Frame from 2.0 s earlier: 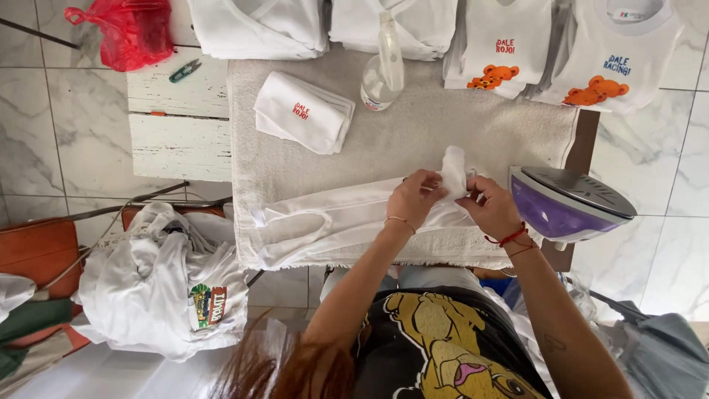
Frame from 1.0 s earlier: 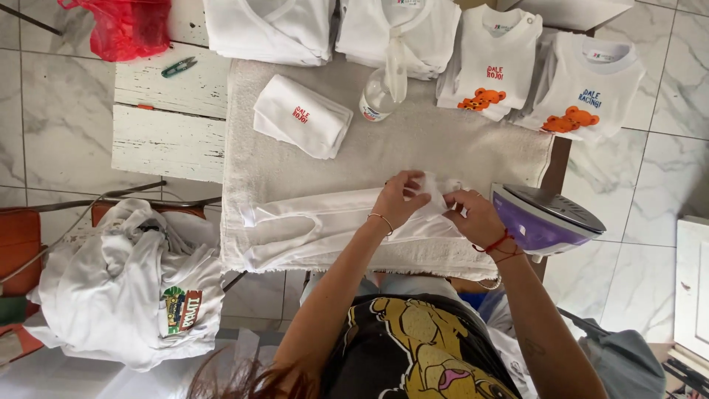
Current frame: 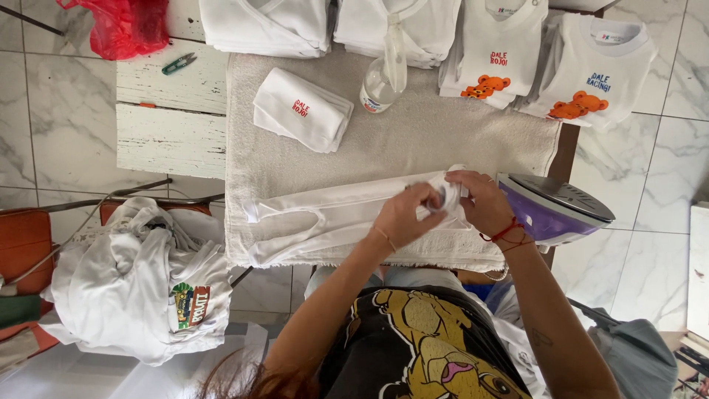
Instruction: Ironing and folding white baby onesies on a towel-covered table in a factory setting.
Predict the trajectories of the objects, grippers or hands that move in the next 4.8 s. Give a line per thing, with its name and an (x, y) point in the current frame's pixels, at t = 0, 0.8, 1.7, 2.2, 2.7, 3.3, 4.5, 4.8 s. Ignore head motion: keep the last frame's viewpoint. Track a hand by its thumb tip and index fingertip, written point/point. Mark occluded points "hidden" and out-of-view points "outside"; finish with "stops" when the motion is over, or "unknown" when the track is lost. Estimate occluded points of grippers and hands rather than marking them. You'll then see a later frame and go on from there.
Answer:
white onesie with blue DALE BOCA print: (354, 214) (358, 214) (360, 214) (360, 212) (363, 211) (367, 210) (350, 221) (349, 231)
left hand: (444, 215)/(434, 210) (420, 239)/(408, 237) (384, 209)/(376, 210) (381, 202)/(367, 192) (377, 202)/(374, 196) (382, 201)/(392, 187) (265, 267)/(255, 248) (279, 261)/(268, 263)
right hand: (463, 197)/(445, 180) (460, 191)/(453, 193) (441, 182)/(450, 184) (438, 182)/(453, 184) (438, 179)/(452, 184) (433, 176)/(453, 165) (260, 224)/(250, 214) (259, 234)/(260, 228)

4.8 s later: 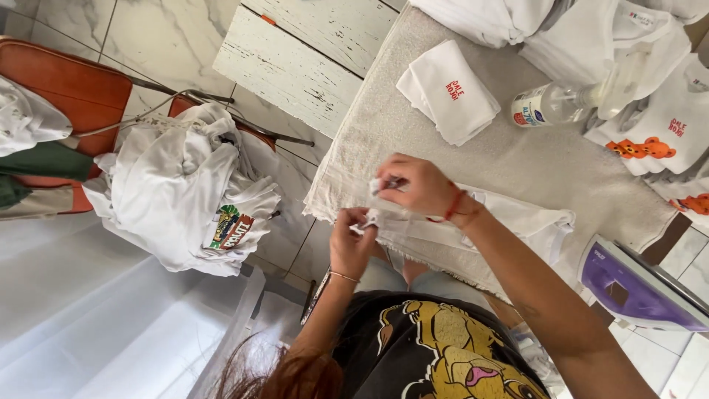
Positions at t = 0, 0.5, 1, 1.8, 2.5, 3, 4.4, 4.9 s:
white onesie with blue DALE BOCA print: (471, 227) (497, 221) (510, 230) (556, 238) (563, 242) (566, 214) (516, 203) (547, 214)
left hand: (373, 226)/(364, 224) (488, 273)/(499, 244) (460, 212)/(440, 211) (549, 240)/(518, 197) (552, 257)/(548, 241) (543, 258)/(570, 237) (510, 192)/(522, 162) (539, 200)/(516, 199)
right hand: (379, 193)/(383, 187) (498, 210)/(498, 194) (464, 222)/(478, 198) (578, 240)/(589, 228) (568, 272)/(597, 270) (650, 233)/(584, 212) (527, 197)/(558, 175) (591, 208)/(564, 212)

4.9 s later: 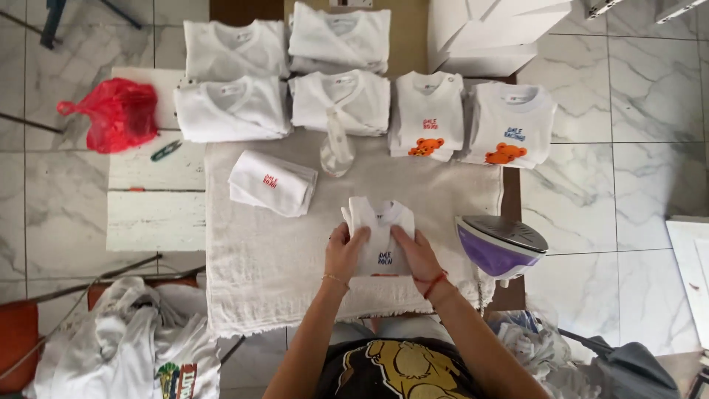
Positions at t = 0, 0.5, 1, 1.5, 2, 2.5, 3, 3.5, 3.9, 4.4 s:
white onesie with blue DALE BOCA print: (381, 236) (537, 104) (529, 116) (521, 122) stops
white onesie with red DALE ROJO print: hidden hidden hidden hidden outside outside outside (317, 374) (359, 380) (338, 257)
left hand: (367, 230)/(360, 235) (521, 90)/(493, 74) (470, 102)/(478, 90) (241, 314)/(242, 308) (135, 398)/outside outside outside (247, 387)/(250, 360) outside/(230, 389) (247, 246)/(242, 229)
right hand: (386, 223)/(392, 228) (557, 106)/(563, 104) (552, 121)/(572, 111) (424, 197)/(421, 195) (155, 396)/(149, 394) (178, 394)/(179, 388) outside/(40, 398) (369, 358)/(390, 349) outside (408, 201)/(403, 178)

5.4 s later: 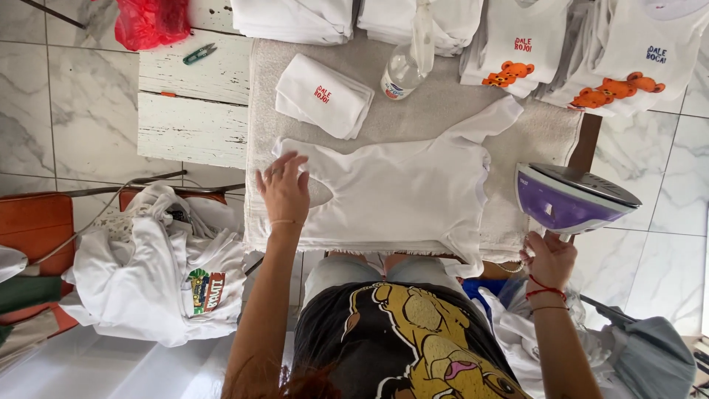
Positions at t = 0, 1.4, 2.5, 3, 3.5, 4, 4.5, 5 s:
white onesie with red DALE ROJO print: (393, 191) (393, 191) (393, 191) (393, 191) (393, 191) (375, 206) (381, 191) (368, 185)
clear spray bottle: (407, 63) (473, 245) (441, 78) stops
purple and white iron: (573, 199) (573, 199) (573, 199) (501, 200) (439, 174) (390, 171) (402, 218) (368, 225)
left hand: (305, 174)/(304, 161) (385, 143)/(378, 140) (354, 150)/(341, 148) (351, 151)/(341, 148) (336, 153)/(323, 147) (303, 156)/(292, 154) (305, 154)/(291, 153) (273, 233)/(266, 241)
right hand: (528, 232)/(547, 240) (441, 227)/(443, 212) (519, 240)/(552, 244) (486, 225)/(514, 221) (438, 184)/(466, 176) (387, 182)/(412, 166) (403, 242)/(420, 224) (367, 247)/(386, 229)

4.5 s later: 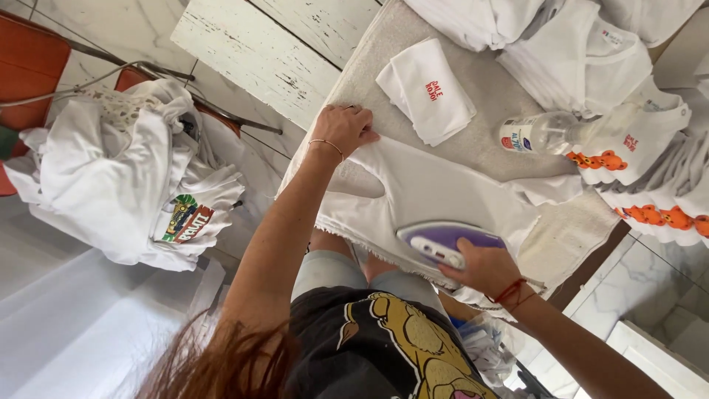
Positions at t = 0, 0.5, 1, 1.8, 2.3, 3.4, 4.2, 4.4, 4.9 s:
purple and white iron: (449, 246) (418, 241) (405, 240) (393, 238) (394, 245) (453, 244) (441, 212) (475, 207) (473, 208)
left hand: (375, 137)/(361, 128) (317, 203)/(303, 206) (329, 220)/(319, 221) (315, 214)/(314, 210) (328, 220)/(324, 216) (300, 208)/(303, 197) (354, 135)/(339, 139) (362, 159)/(354, 140) (341, 136)/(338, 134)
right hand: (438, 269)/(462, 259) (406, 260)/(435, 252) (401, 259)/(428, 250) (389, 258)/(418, 253) (386, 262)/(417, 257) (440, 253)/(470, 253) (436, 228)/(467, 220) (464, 208)/(495, 215) (465, 211)/(494, 217)

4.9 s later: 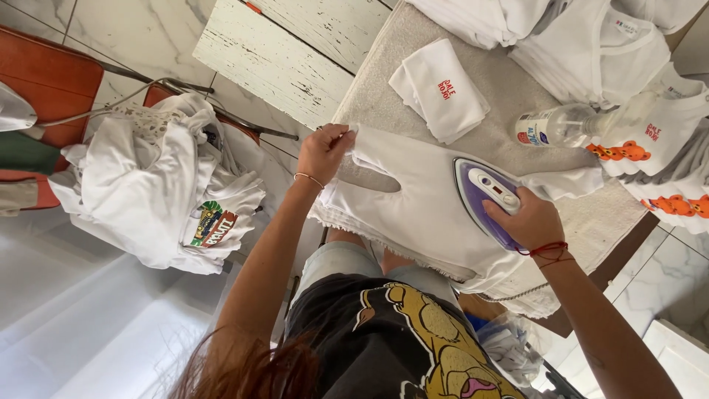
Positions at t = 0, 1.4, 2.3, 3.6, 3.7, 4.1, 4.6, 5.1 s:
white onesie with red DALE ROJO print: (427, 203) (433, 201) (462, 207) (468, 198) stops
purple and white iron: (490, 199) (528, 227) (632, 290) (620, 298) stops
left hand: (355, 136)/(351, 134) (346, 143)/(341, 131) (379, 229)/(380, 225) (432, 225)/(431, 227) (485, 271)/(485, 242) (494, 239)/(476, 223) (465, 233)/(452, 222) (457, 270)/(483, 234)
right hand: (481, 202)/(511, 207) (517, 217)/(539, 233) (575, 281)/(592, 290) (529, 245)/(526, 252) (531, 245)/(525, 255) (522, 250)/(520, 259) (512, 265)/(515, 261) (511, 280)/(532, 264)

